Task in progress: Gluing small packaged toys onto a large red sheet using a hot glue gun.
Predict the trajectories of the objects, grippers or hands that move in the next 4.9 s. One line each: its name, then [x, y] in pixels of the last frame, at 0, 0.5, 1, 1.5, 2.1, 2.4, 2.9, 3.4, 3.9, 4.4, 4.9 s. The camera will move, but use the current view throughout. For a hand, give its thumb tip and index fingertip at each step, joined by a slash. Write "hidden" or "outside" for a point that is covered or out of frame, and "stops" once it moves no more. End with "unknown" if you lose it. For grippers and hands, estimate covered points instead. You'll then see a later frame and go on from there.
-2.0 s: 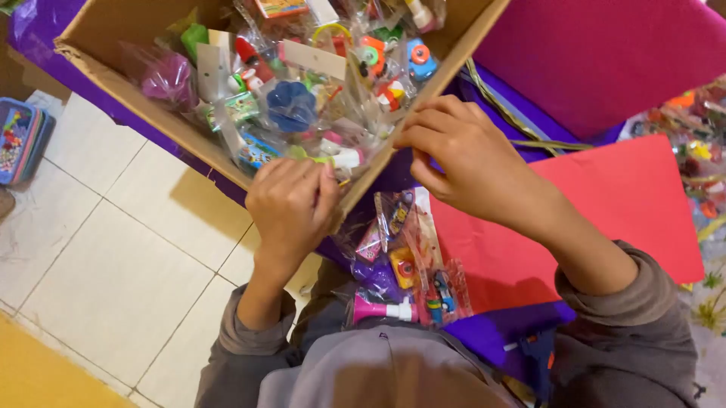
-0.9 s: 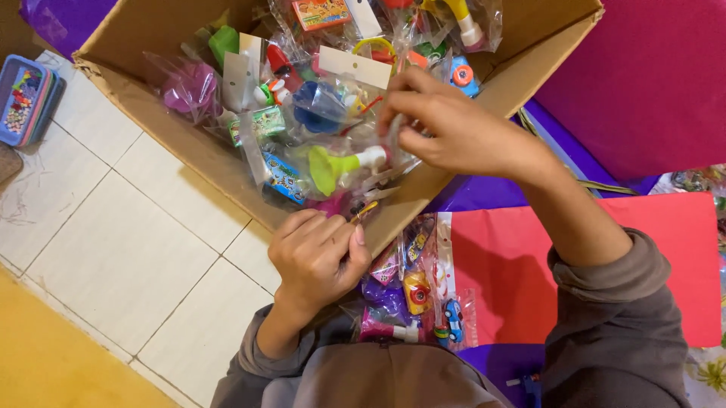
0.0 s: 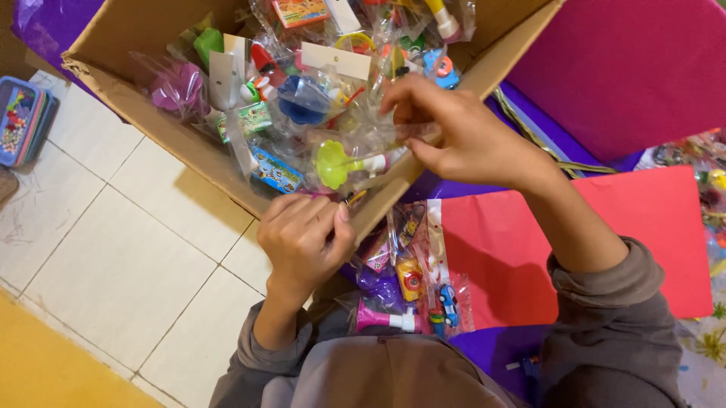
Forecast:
blue hot glue gun: [531, 372] [531, 372] [531, 372] [531, 372] [531, 372] [531, 372] [533, 375] [537, 384] [498, 327] [476, 289] [470, 278]
small toy in clear packet with red header: [395, 138] [505, 297] [528, 360] [532, 361] [535, 386] [541, 398] [535, 391] [521, 358] [486, 294] [449, 273] [436, 270]
left hand: [338, 204]/[340, 212] [392, 279]/[400, 258] [479, 320]/[485, 301] [518, 354]/[519, 346] [554, 381]/[575, 371] [543, 402]/[552, 396] [539, 377]/[544, 375] [519, 342]/[524, 341] [496, 286]/[501, 275] [459, 262]/[458, 259] [444, 265]/[445, 262]
right hand: [419, 143]/[386, 110] [500, 283]/[499, 289] [550, 377]/[534, 400] [545, 379]/[590, 339] [529, 378]/[531, 363] outside/[542, 393] outside outside [544, 373]/[552, 354] [514, 332]/[519, 311] [510, 322]/[507, 292]

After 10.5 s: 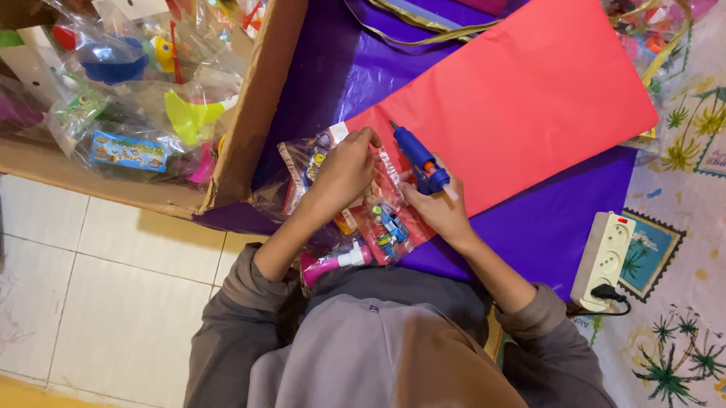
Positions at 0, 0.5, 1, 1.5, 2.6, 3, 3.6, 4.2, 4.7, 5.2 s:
blue hot glue gun: [420, 159] [417, 160] [418, 160] [430, 162] [453, 191] [453, 185] [445, 163] [440, 192] [426, 187] [425, 189]
small toy in clear packet with red header: [381, 179] [381, 178] [384, 178] [387, 180] [393, 191] [394, 190] [394, 190] [383, 183] stops
left hand: [369, 159]/[377, 148] [368, 164]/[372, 152] [369, 172]/[379, 155] [372, 163]/[376, 155] [397, 192]/[382, 160] [400, 194]/[380, 167] [399, 203]/[384, 166] [391, 165]/[381, 163] [392, 160]/[380, 162] [393, 159]/[381, 161]
right hand: [396, 186]/[407, 167] [402, 186]/[408, 170] [403, 185]/[412, 173] [414, 179]/[423, 173] [431, 206]/[433, 201] [436, 199]/[434, 201] [425, 182]/[422, 175] [427, 208]/[439, 198] [416, 204]/[431, 200] [414, 202]/[434, 203]

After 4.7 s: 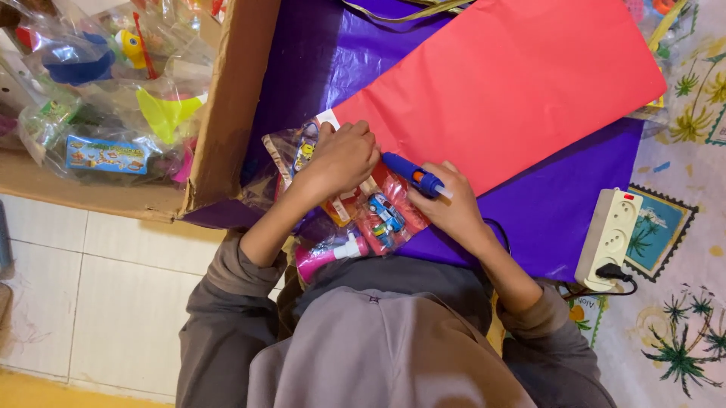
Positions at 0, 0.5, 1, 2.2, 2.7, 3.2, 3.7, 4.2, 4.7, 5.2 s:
blue hot glue gun: [413, 175] [412, 176] [413, 177] [409, 167] [474, 166] [432, 176] [421, 192] [424, 193] [419, 186] [419, 186]
small toy in clear packet with red header: [365, 176] [366, 176] [366, 176] [365, 178] [379, 186] [385, 186] [385, 181] stops
left hand: [377, 148]/[366, 151] [378, 147]/[366, 151] [378, 147]/[367, 151] [376, 148]/[366, 151] [386, 182]/[370, 162] [389, 194]/[371, 152] [391, 184]/[375, 151] [394, 189]/[375, 152] [400, 188]/[373, 153] [403, 190]/[373, 154]
right hand: [404, 192]/[419, 187] [401, 191]/[422, 191] [407, 194]/[426, 196] [410, 189]/[428, 189] [468, 189]/[477, 181] [456, 210]/[447, 174] [444, 215]/[439, 186] [442, 220]/[438, 180] [393, 197]/[395, 184] [400, 198]/[398, 183]

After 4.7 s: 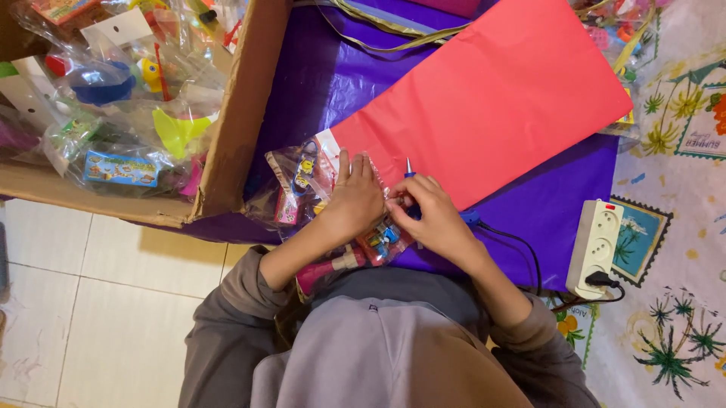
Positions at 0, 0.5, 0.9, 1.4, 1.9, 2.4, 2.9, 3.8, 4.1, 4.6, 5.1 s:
blue hot glue gun: [413, 198] [413, 198] [413, 198] [413, 198] [413, 198] [417, 205] [429, 198] [476, 184] [475, 184] stops
left hand: [395, 201]/[368, 168] [398, 203]/[368, 170] [398, 201]/[368, 172] [400, 200]/[368, 172] [403, 202]/[367, 172] [387, 208]/[369, 170] [383, 195]/[373, 177] [386, 191]/[376, 182] [381, 187]/[375, 178] [380, 193]/[373, 177] [378, 186]/[370, 176]
right hand: [389, 208]/[391, 196] [395, 210]/[393, 195] [401, 209]/[394, 201] [399, 209]/[389, 200] [393, 209]/[386, 195] [436, 234]/[429, 193] [444, 228]/[439, 193] [467, 200]/[469, 186] [465, 199]/[465, 185] [464, 200]/[461, 185] [461, 201]/[458, 191]

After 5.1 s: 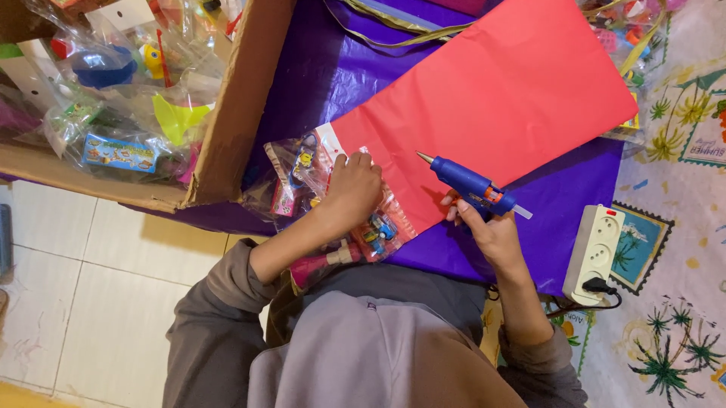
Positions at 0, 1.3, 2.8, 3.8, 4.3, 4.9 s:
blue hot glue gun: [472, 187] [411, 201] [408, 201] [407, 191] [410, 179] [456, 189]
small toy in clear packet with red header: [380, 188] [365, 191] [364, 191] [364, 190] [367, 191] [376, 195]
left hand: [379, 184]/[371, 174] [366, 174]/[360, 168] [366, 171]/[360, 168] [366, 175]/[360, 168] [369, 175]/[362, 169] [380, 198]/[371, 183]
right hand: [462, 202]/[460, 191] [407, 216]/[418, 204] [408, 216]/[421, 208] [404, 208]/[421, 203] [408, 197]/[424, 189] [445, 204]/[449, 212]

